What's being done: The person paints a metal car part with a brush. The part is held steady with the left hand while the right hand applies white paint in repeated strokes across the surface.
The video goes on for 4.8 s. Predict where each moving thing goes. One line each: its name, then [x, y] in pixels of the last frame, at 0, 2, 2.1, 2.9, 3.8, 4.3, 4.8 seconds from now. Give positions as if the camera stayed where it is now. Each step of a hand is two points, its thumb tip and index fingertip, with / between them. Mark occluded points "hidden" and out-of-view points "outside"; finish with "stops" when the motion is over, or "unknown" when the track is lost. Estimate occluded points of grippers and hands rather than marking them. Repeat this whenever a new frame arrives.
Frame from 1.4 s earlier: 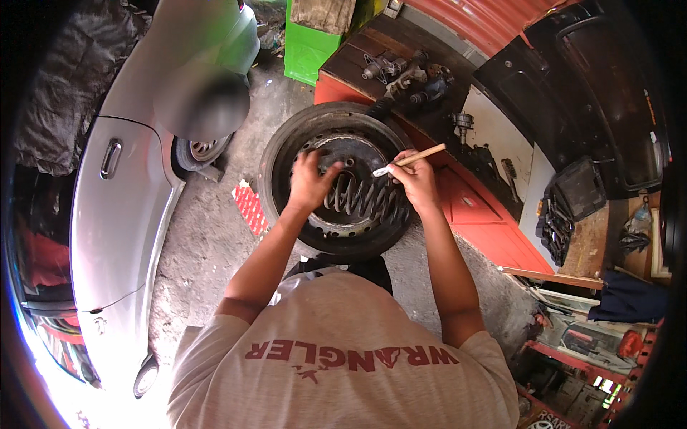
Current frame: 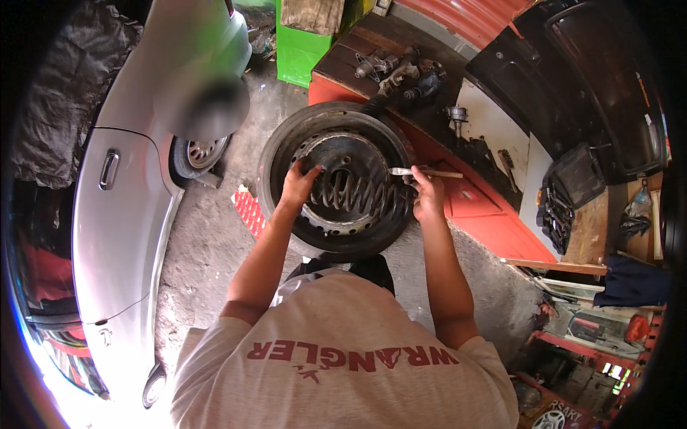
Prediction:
wooden-handled paintbrush: [425, 173] [386, 185] [384, 185] [376, 159] [371, 158] [363, 175] [387, 165]
left hand: [320, 166]/[310, 159] [336, 188]/[307, 166] [336, 187]/[308, 165] [336, 194]/[307, 166] stops
right hand: [414, 167]/[417, 167] [365, 200]/[371, 195] [365, 201]/[370, 195] [363, 174]/[366, 166] [359, 174]/[365, 166] [360, 190]/[364, 181] [369, 176]/[376, 170]

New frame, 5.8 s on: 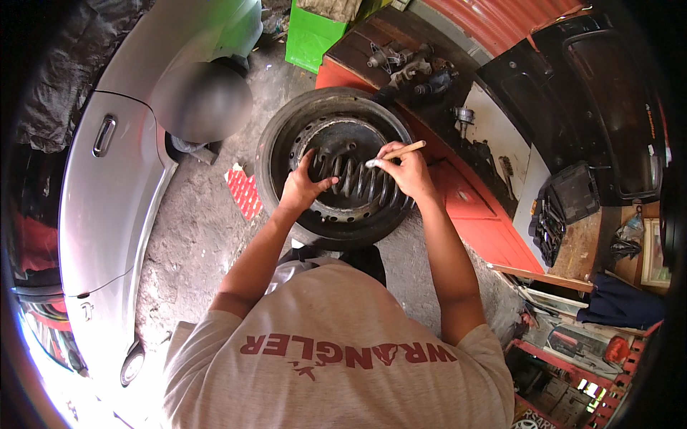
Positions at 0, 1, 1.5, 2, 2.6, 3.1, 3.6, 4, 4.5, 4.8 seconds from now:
wooden-handled paintbrush: [395, 153] [364, 148] [365, 141] [370, 142] [398, 149] [390, 159] [387, 153] [382, 160] [372, 153] [372, 149]
right hand: [376, 164]/[381, 159] [362, 169]/[361, 155] [364, 162]/[364, 149] [365, 159]/[365, 146] [383, 164]/[387, 157] [376, 173]/[378, 169] [373, 165]/[375, 162] [369, 172]/[373, 167] [362, 168]/[366, 160] [362, 161]/[364, 154]

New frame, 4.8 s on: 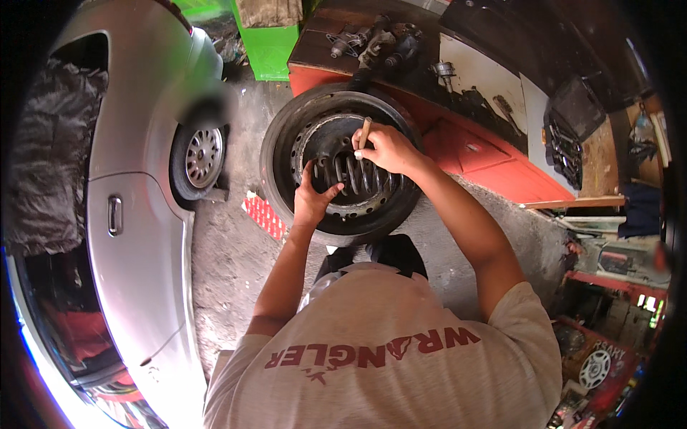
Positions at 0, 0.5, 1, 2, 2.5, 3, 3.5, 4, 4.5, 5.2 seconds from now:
wooden-handled paintbrush: [363, 138] [345, 157] [357, 146] [374, 137] [368, 142] [358, 134] [358, 140] [353, 136] [343, 145] [363, 133]
dark metal coil spring: [356, 175] [343, 176] [342, 175] [354, 183] [357, 182] [360, 180] [364, 182] stops
left hand: [344, 187]/[312, 159] [334, 180]/[300, 157] [325, 179]/[293, 159] [331, 174]/[305, 164] unknown
right hand: [358, 153]/[357, 146] [355, 170]/[354, 165] [355, 164]/[355, 158] [365, 156]/[367, 151] [362, 161]/[364, 153] [353, 152]/[353, 143] [355, 158]/[356, 150] [353, 156]/[356, 148] [349, 163]/[352, 157] [359, 152]/[361, 145]

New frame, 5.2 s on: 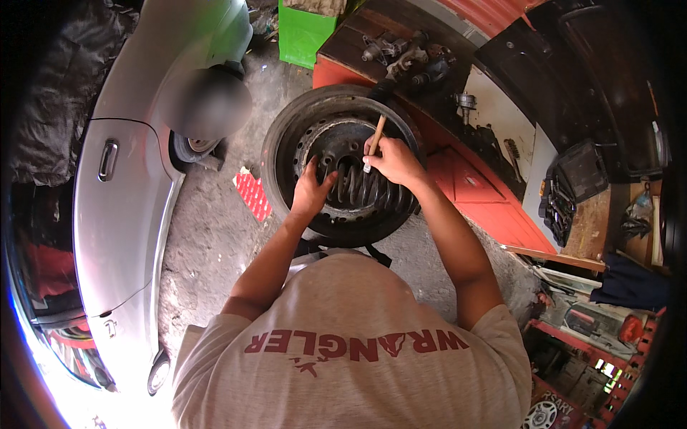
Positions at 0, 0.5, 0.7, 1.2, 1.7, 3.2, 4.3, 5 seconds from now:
wooden-handled paintbrush: [375, 143] [383, 147] [382, 152] [413, 144] [435, 178] [390, 170] [390, 157] [395, 149]
dark metal coil spring: [366, 190] [369, 191] [369, 193] [368, 192] [365, 189] [354, 172] stops
left hand: [335, 174]/[315, 156] [335, 181]/[313, 159] [332, 185]/[312, 163] [331, 179]/[309, 159] [313, 166]/[305, 150] [335, 177]/[316, 154] stops
right hand: [366, 160]/[369, 154] [369, 163]/[372, 158] [372, 168]/[374, 165] [394, 152]/[398, 148] [422, 173]/[425, 172] [374, 181]/[376, 176] [373, 164]/[378, 160] [377, 160]/[380, 155]

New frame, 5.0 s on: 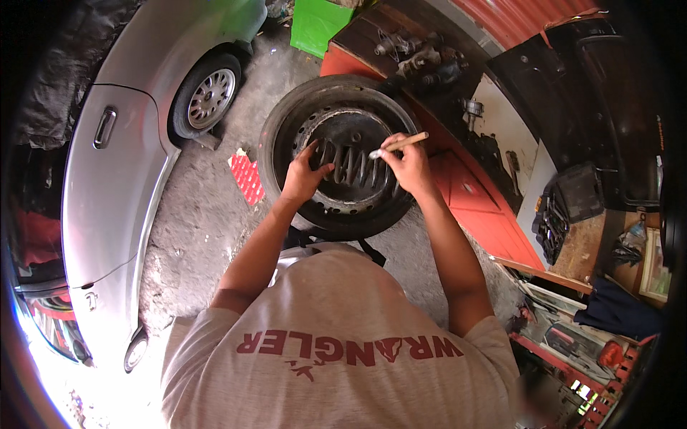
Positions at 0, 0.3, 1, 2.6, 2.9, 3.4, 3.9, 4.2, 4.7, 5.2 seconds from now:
wooden-handled paintbrush: [398, 145] [396, 144] [384, 154] [389, 141] [391, 139] [390, 140] [392, 145] [389, 147] [386, 149] [379, 151]
dark metal coil spring: [355, 165] [355, 165] [353, 163] [362, 174] [366, 171] [366, 172] [367, 174] [364, 171] [362, 169] [358, 165]
right hand: [379, 153]/[383, 149] [378, 152]/[382, 148] [369, 168]/[373, 161] [371, 152]/[374, 147] [375, 153]/[379, 147] [372, 154]/[376, 148] [377, 156]/[380, 151] [375, 159]/[378, 152] [372, 158]/[376, 152] [365, 161]/[369, 154]

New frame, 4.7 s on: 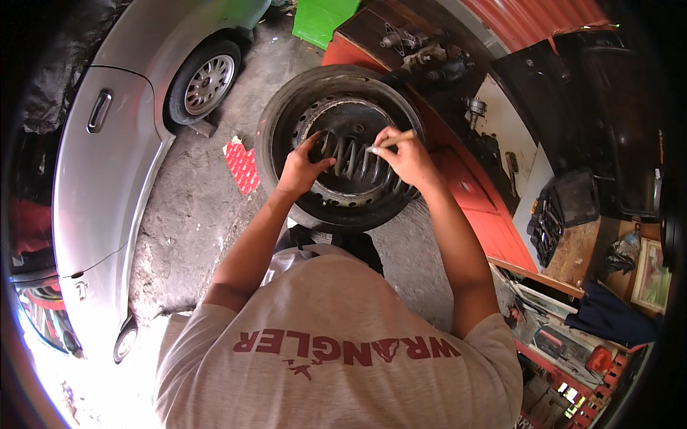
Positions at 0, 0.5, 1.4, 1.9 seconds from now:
wooden-handled paintbrush: [390, 142] [383, 143] [440, 157] [468, 176]
dark metal coil spring: [363, 161] [359, 157] [364, 154] [375, 155]
left hand: [334, 162]/[318, 132] [335, 155]/[317, 128] [334, 144]/[315, 119] [356, 124]/[345, 100]
right hand: [375, 150]/[379, 144] [368, 153]/[372, 146] [427, 149]/[433, 149] [458, 165]/[461, 167]

